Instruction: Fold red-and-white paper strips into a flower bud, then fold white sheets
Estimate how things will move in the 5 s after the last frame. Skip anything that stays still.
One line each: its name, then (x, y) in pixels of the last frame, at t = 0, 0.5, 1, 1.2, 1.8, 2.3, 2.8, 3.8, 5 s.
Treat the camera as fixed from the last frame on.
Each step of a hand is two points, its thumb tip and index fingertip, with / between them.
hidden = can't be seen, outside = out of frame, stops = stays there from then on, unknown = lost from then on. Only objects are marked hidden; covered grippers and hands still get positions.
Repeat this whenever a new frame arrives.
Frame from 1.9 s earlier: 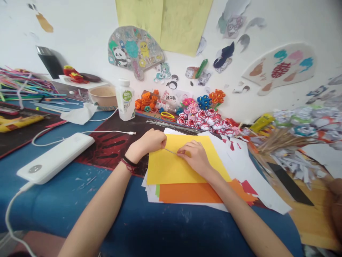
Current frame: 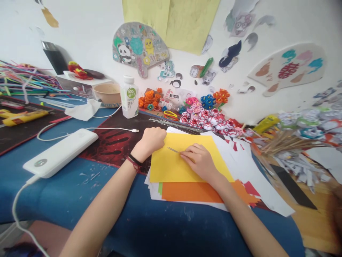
left hand: (160, 138)/(160, 138) (156, 139)/(158, 137) (167, 145)/(169, 148) (169, 147)/(171, 151) (164, 147)/(166, 146) (165, 143)/(165, 146) (169, 147)/(172, 145) (166, 142)/(167, 144) (167, 140)/(164, 143)
right hand: (182, 155)/(179, 156) (182, 156)/(180, 157) (188, 151)/(184, 149) (189, 152)/(185, 150) (184, 157)/(181, 157) (183, 158)/(179, 156) (185, 157)/(180, 157) (191, 154)/(184, 153) (188, 157)/(180, 154)

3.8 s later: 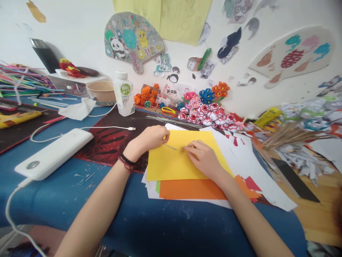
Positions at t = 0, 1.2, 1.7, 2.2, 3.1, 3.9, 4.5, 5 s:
left hand: (164, 139)/(165, 141) (165, 137)/(161, 140) (163, 134)/(159, 137) (160, 132)/(157, 135) (157, 130)/(156, 133) (157, 133)/(156, 134) (156, 134)/(156, 135) (160, 140)/(159, 138)
right hand: (189, 151)/(182, 150) (186, 153)/(178, 151) (190, 151)/(183, 149) (183, 148)/(184, 150) (183, 148)/(181, 151) (173, 143)/(172, 145) (170, 145)/(171, 149) (174, 148)/(175, 145)

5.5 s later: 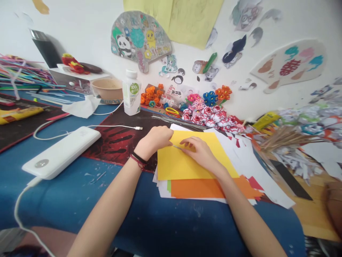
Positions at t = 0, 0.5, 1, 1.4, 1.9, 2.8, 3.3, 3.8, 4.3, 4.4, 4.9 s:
left hand: (170, 143)/(169, 139) (173, 145)/(169, 138) (174, 144)/(170, 137) (174, 139)/(170, 137) (174, 140)/(169, 138) (171, 140)/(168, 138) (169, 144)/(168, 138) (171, 143)/(169, 137) (172, 140)/(170, 138) (175, 142)/(173, 140) (179, 148)/(179, 146)
right hand: (183, 149)/(181, 145) (183, 149)/(182, 146) (185, 149)/(182, 145) (197, 148)/(192, 147) (197, 149)/(197, 151) (192, 145)/(191, 146) (187, 154)/(189, 153) (188, 152)/(189, 153) (190, 148)/(189, 145) (192, 147)/(190, 144) (195, 144)/(193, 142)

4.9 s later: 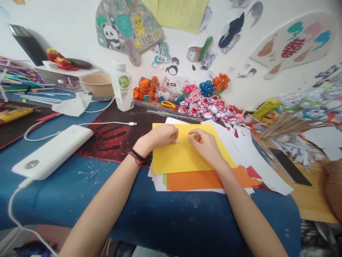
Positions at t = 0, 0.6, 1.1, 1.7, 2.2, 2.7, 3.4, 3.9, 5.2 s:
small bunch of thin gray strips: (176, 142) (176, 143) (177, 142) (182, 135) (184, 137) (187, 133) (189, 132) (189, 134) (192, 146)
left hand: (174, 141)/(174, 140) (173, 140)/(173, 141) (174, 138)/(173, 139) (175, 130)/(176, 132) (180, 134)/(181, 136) (184, 134)/(180, 137) (187, 137)/(188, 138) (187, 138)/(188, 139) (188, 140)/(187, 142)
right hand: (191, 137)/(189, 135) (192, 137)/(189, 136) (192, 137)/(189, 135) (185, 138)/(185, 134) (185, 138)/(184, 142) (189, 136)/(189, 135) (189, 135)/(188, 132) (188, 137)/(188, 134) (202, 134)/(198, 131)

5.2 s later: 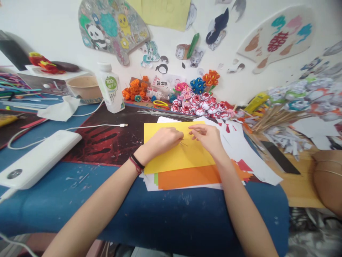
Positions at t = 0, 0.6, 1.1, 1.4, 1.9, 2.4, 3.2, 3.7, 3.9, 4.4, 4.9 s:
small bunch of thin gray strips: (183, 143) (182, 144) (183, 144) (182, 144) (181, 144) (181, 144) (181, 145) (184, 128) (184, 129) (186, 128) (182, 135)
left hand: (179, 138)/(179, 140) (180, 142)/(185, 138) (181, 142)/(180, 142) (175, 134)/(177, 133) (175, 135)/(176, 136) (181, 149)/(182, 141) (177, 142)/(177, 145) (187, 129)/(181, 135) (190, 134)/(186, 138) (185, 129)/(185, 129) (180, 128)/(183, 128)
right hand: (192, 131)/(189, 129) (196, 131)/(190, 129) (196, 133)/(189, 130) (188, 142)/(189, 139) (186, 149)/(188, 149) (186, 142)/(188, 146) (192, 137)/(190, 141) (184, 133)/(185, 129) (183, 133)/(185, 132) (185, 130)/(187, 132) (180, 136)/(183, 137)

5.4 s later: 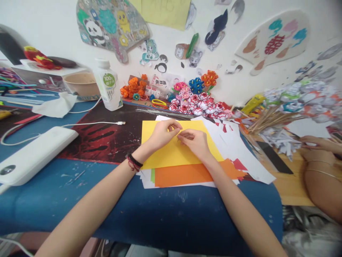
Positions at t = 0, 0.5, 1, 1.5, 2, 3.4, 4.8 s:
left hand: (179, 129)/(181, 130) (181, 128)/(182, 131) (182, 129)/(182, 132) (182, 128)/(182, 132) (170, 139)/(170, 132) (171, 129)/(169, 134) (175, 129)/(174, 128)

